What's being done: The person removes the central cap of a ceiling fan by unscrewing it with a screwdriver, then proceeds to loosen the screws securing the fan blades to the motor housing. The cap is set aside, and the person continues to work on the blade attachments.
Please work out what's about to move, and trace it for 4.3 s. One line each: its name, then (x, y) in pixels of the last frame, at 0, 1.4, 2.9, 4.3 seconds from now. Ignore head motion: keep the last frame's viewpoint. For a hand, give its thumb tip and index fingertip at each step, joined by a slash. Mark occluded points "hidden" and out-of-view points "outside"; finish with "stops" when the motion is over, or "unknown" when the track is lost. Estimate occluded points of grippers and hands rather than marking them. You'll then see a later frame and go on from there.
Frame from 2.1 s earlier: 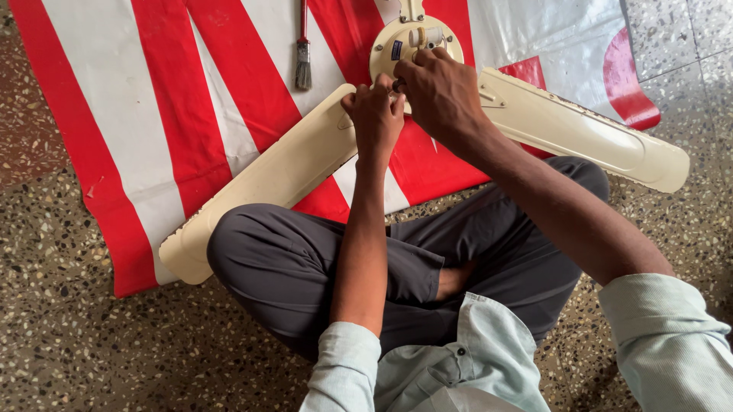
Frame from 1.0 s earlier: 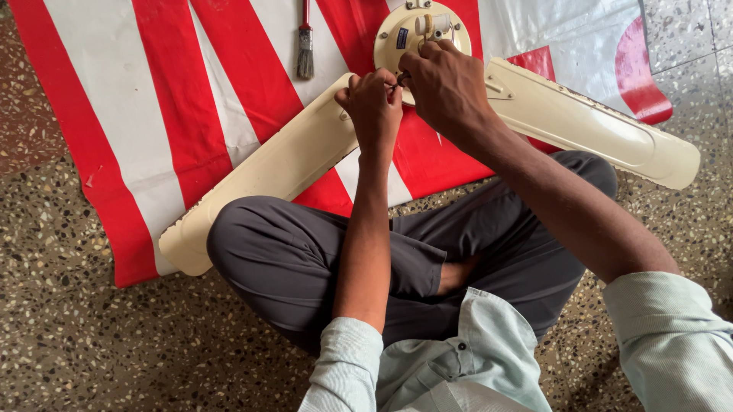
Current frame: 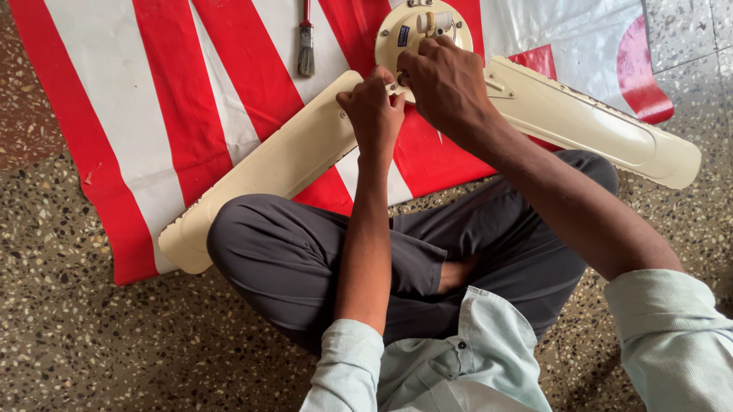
left hand: (402, 93)/(389, 82) (401, 78)/(395, 85) (400, 76)/(395, 83) (406, 78)/(400, 84)
right hand: (408, 78)/(411, 71) (409, 75)/(408, 73) (399, 87)/(414, 75) (414, 79)/(420, 59)

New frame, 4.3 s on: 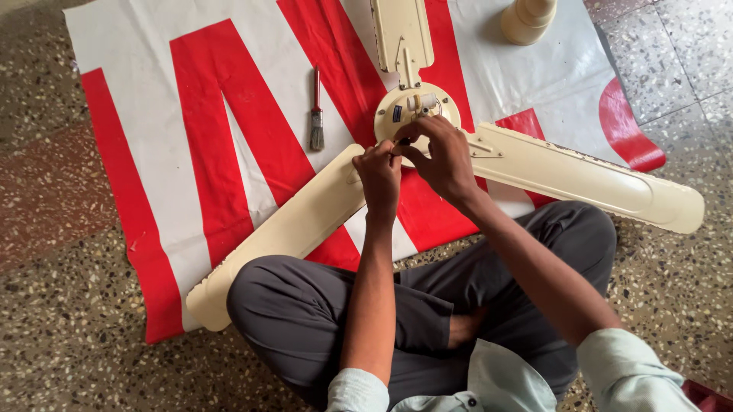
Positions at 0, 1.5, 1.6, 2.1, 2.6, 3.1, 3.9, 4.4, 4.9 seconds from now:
left hand: (399, 148)/(394, 153) (384, 154)/(387, 152) (391, 150)/(388, 154) (390, 152)/(388, 160) (396, 160)/(393, 165) (403, 154)/(401, 150) (401, 149)/(399, 153) stops
right hand: (400, 151)/(402, 135) (390, 158)/(397, 134) (394, 155)/(395, 136) (394, 160)/(396, 144) (394, 159)/(410, 147) (410, 148)/(399, 142) (403, 148)/(418, 144) (414, 142)/(412, 137) (417, 151)/(415, 140)

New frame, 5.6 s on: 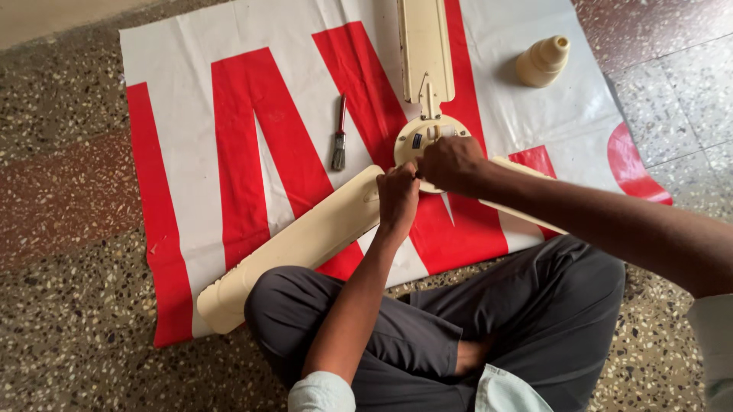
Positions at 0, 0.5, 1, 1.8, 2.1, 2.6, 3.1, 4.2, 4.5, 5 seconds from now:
dark-handled screwdriver: (418, 174) (422, 172) (421, 173) (421, 175) (426, 179) (434, 187) (424, 176) hidden hidden (425, 174)
right hand: (423, 166)/(438, 169) (421, 158)/(443, 170) (438, 169)/(442, 168) (423, 173)/(441, 174) (428, 182)/(430, 167) (422, 172)/(441, 195) (426, 174)/(446, 181) (430, 187)/(441, 173) (434, 177)/(431, 157) (440, 176)/(431, 175)

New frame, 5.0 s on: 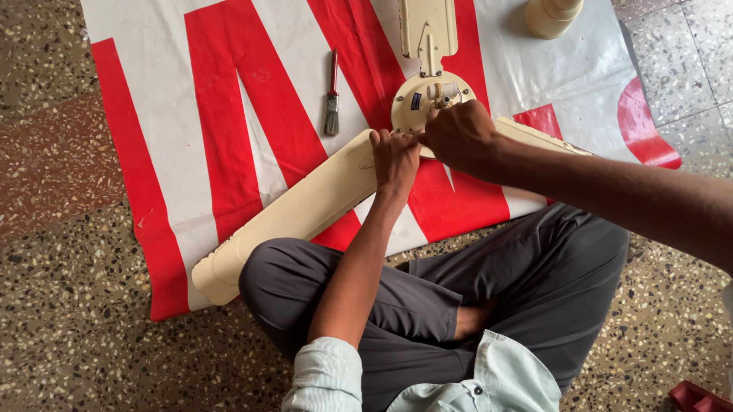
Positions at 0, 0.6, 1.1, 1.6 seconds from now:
right hand: (438, 141)/(427, 140) (428, 152)/(446, 141) (440, 143)/(435, 132) (446, 139)/(432, 121)

